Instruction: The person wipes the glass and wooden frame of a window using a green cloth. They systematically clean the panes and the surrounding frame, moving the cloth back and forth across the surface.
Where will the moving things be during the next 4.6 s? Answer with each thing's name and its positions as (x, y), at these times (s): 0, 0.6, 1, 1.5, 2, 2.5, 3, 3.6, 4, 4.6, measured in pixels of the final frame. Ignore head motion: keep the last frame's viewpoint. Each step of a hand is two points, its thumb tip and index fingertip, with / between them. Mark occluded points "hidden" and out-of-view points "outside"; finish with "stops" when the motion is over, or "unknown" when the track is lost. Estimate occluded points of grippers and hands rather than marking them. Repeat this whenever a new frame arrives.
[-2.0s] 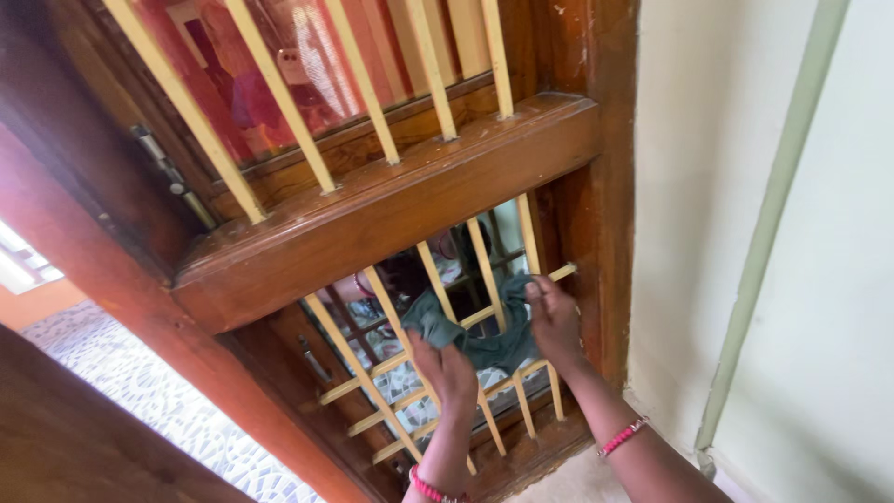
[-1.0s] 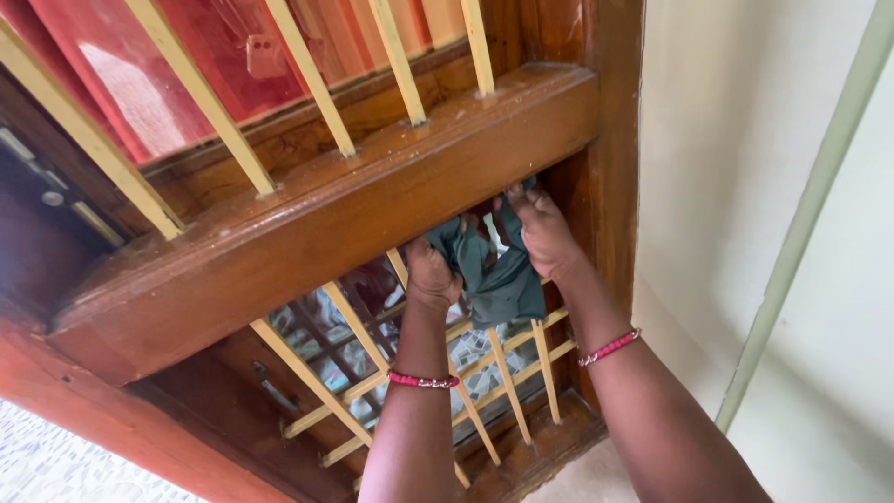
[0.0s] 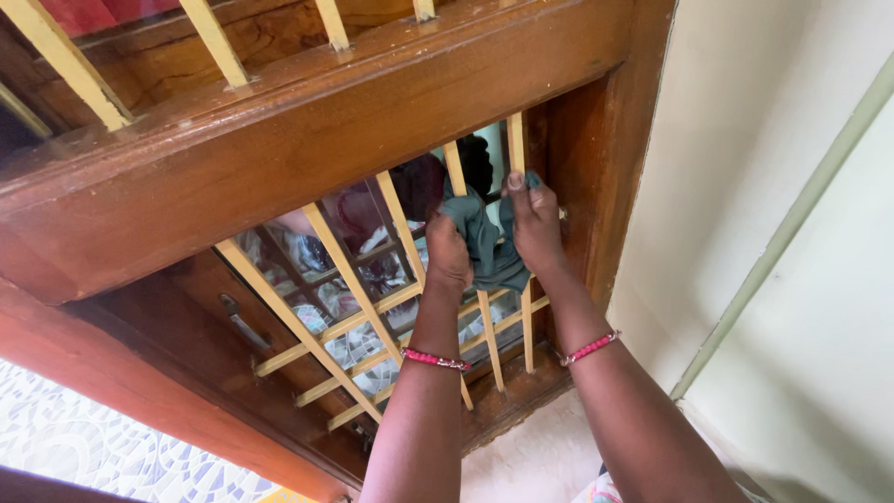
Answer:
dark green cloth: (492, 249) (509, 239) (505, 237) (503, 235) (501, 244) (498, 241) (461, 304) (427, 408) (445, 457) (303, 392)
left hand: (467, 202)/(473, 211) (473, 204)/(485, 216) (470, 205)/(484, 214) (474, 205)/(486, 218) (474, 209)/(482, 224) (480, 215)/(480, 210) (410, 276)/(408, 258) (262, 357)/(221, 301) (221, 482)/(192, 479) (267, 406)/(253, 375)
right hand: (515, 175)/(507, 206) (575, 171)/(552, 163) (543, 148)/(529, 164) (508, 134)/(533, 119) (508, 126)/(502, 136) (505, 183)/(508, 199) (513, 310)/(530, 261) (494, 359)/(489, 352) (530, 361)/(520, 344) (342, 382)/(315, 321)

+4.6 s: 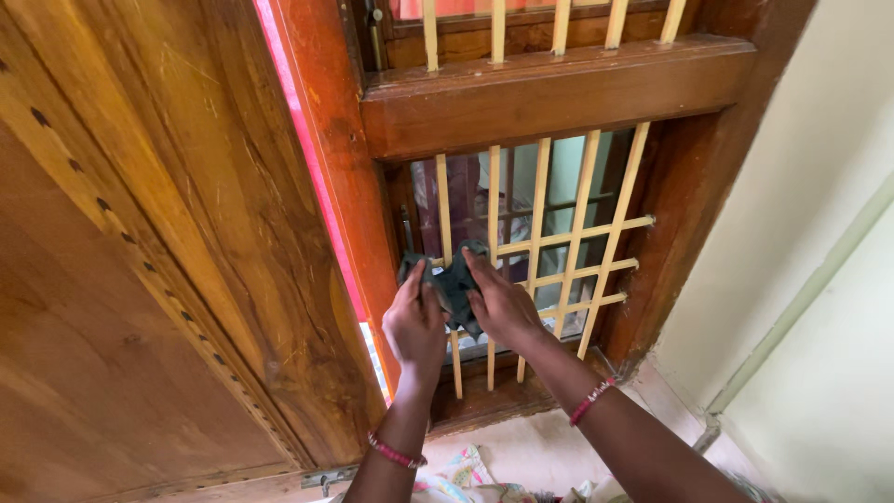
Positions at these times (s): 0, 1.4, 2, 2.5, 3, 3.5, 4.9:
left hand: (431, 286)/(424, 265) (435, 308)/(428, 259) (442, 298)/(425, 255) (438, 286)/(430, 251) (439, 298)/(435, 257) (442, 304)/(429, 253) (447, 299)/(432, 255)
right hand: (474, 294)/(468, 245) (464, 304)/(457, 259) (480, 294)/(473, 250) (477, 287)/(461, 254) (467, 300)/(456, 253) (483, 301)/(474, 253) (490, 295)/(477, 248)

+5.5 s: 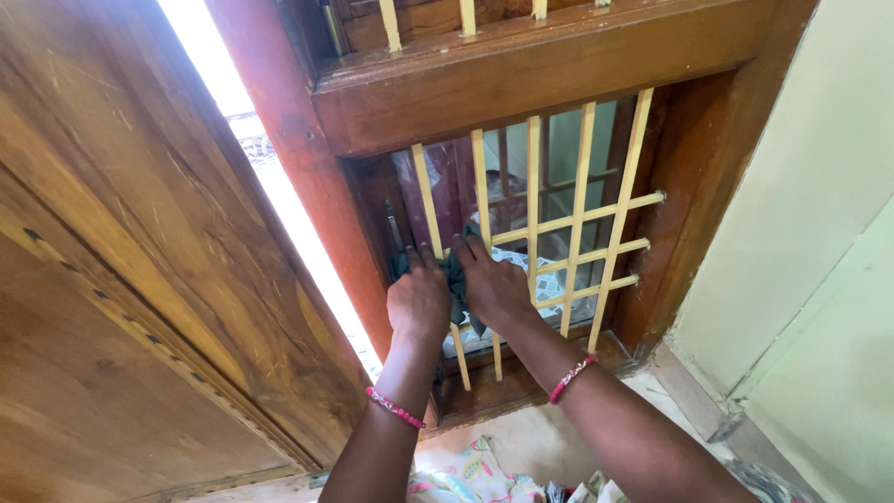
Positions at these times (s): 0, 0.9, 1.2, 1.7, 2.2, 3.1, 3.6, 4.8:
dark green cloth: (453, 277) (449, 280) (454, 287) (530, 283) (542, 260) stops
left hand: (432, 288)/(418, 245) (421, 283)/(418, 264) (427, 285)/(423, 270) (491, 278)/(482, 257) (526, 268)/(519, 229) (517, 284)/(517, 233) (520, 272)/(517, 231) (514, 267)/(502, 234)
right hand: (480, 284)/(461, 239) (475, 288)/(464, 241) (478, 304)/(476, 259) (561, 275)/(581, 227) (566, 263)/(544, 224) (559, 249)/(544, 223) (560, 277)/(542, 227) (572, 258)/(561, 210)

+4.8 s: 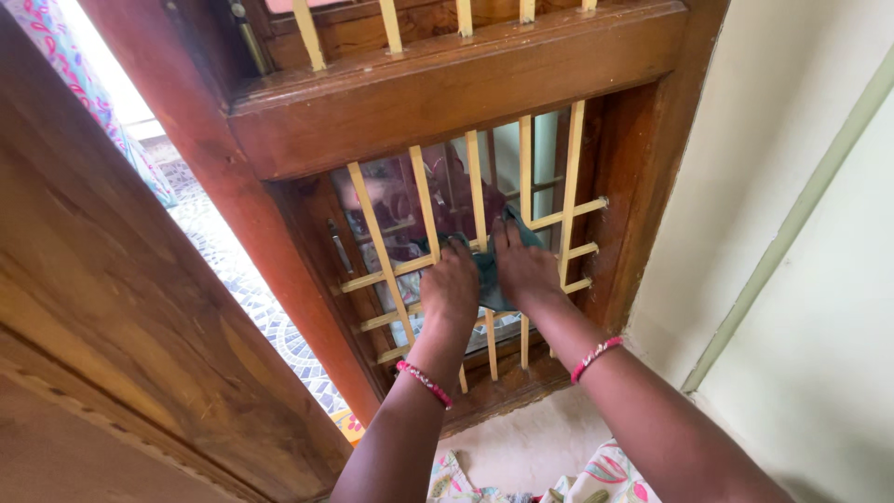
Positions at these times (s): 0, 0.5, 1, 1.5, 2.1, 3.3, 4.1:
left hand: (461, 276)/(447, 244) (464, 291)/(459, 235) (461, 295)/(449, 239) (467, 285)/(459, 237) (456, 291)/(451, 238) (466, 289)/(454, 243) (466, 295)/(455, 240)
right hand: (515, 262)/(502, 216) (506, 276)/(483, 231) (520, 277)/(504, 225) (510, 271)/(486, 232) (512, 268)/(500, 229) (502, 271)/(483, 232) (499, 283)/(487, 235)

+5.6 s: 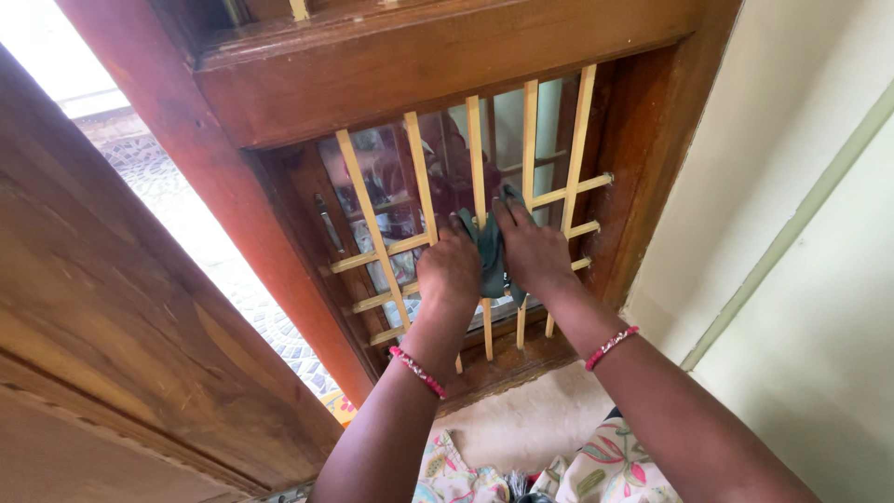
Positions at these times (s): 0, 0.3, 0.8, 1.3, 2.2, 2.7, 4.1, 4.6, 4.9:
dark green cloth: (490, 251) (490, 238) (488, 250) (483, 244) (507, 273) (480, 235) (483, 235) (492, 254) (489, 248)
left hand: (460, 258)/(446, 214) (476, 267)/(453, 214) (460, 237)/(455, 230) (446, 288)/(447, 216) (468, 250)/(462, 241) (450, 280)/(455, 210) (457, 273)/(454, 207) (466, 231)/(460, 222) (472, 244)/(457, 219)
right hand: (515, 245)/(498, 199) (500, 259)/(489, 207) (508, 234)/(487, 201) (512, 273)/(497, 205) (494, 229)/(493, 218) (487, 242)/(491, 208) (496, 253)/(491, 203) (490, 227)/(481, 212) (496, 233)/(487, 201)

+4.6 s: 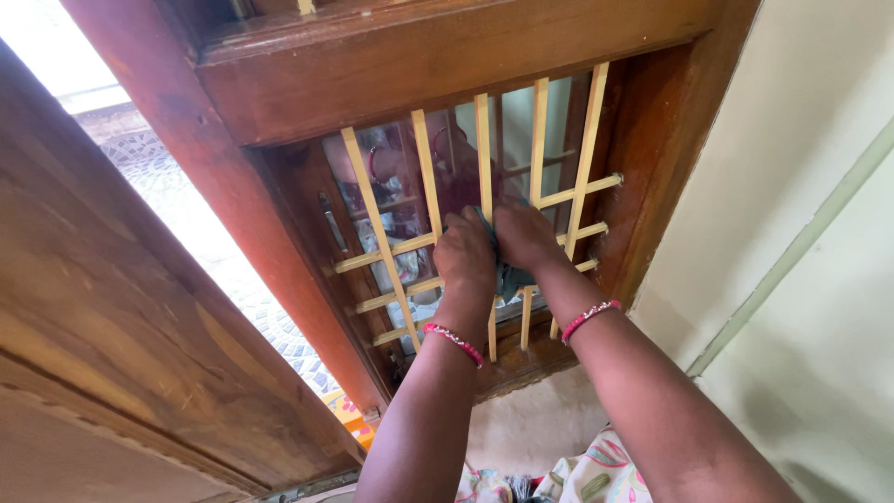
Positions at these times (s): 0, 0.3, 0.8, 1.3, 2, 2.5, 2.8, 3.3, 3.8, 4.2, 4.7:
dark green cloth: (499, 257) (495, 251) (489, 240) (500, 258) (489, 243) (496, 257) (490, 246) (489, 247) (490, 245) (501, 250) (559, 288)
left hand: (472, 232)/(466, 224) (478, 246)/(463, 220) (455, 284)/(462, 214) (472, 240)/(467, 226) (457, 287)/(463, 215) (470, 237)/(464, 221) (472, 249)/(463, 217) (464, 273)/(469, 214) (466, 241)/(468, 224) (482, 266)/(463, 215) (519, 284)/(514, 258)
right hand: (497, 229)/(488, 214) (503, 236)/(493, 203) (505, 267)/(499, 209) (499, 235)/(488, 207) (497, 260)/(497, 208) (499, 228)/(486, 207) (500, 232)/(496, 206) (495, 256)/(495, 211) (500, 240)/(495, 204) (496, 271)/(501, 205) (644, 312)/(623, 262)

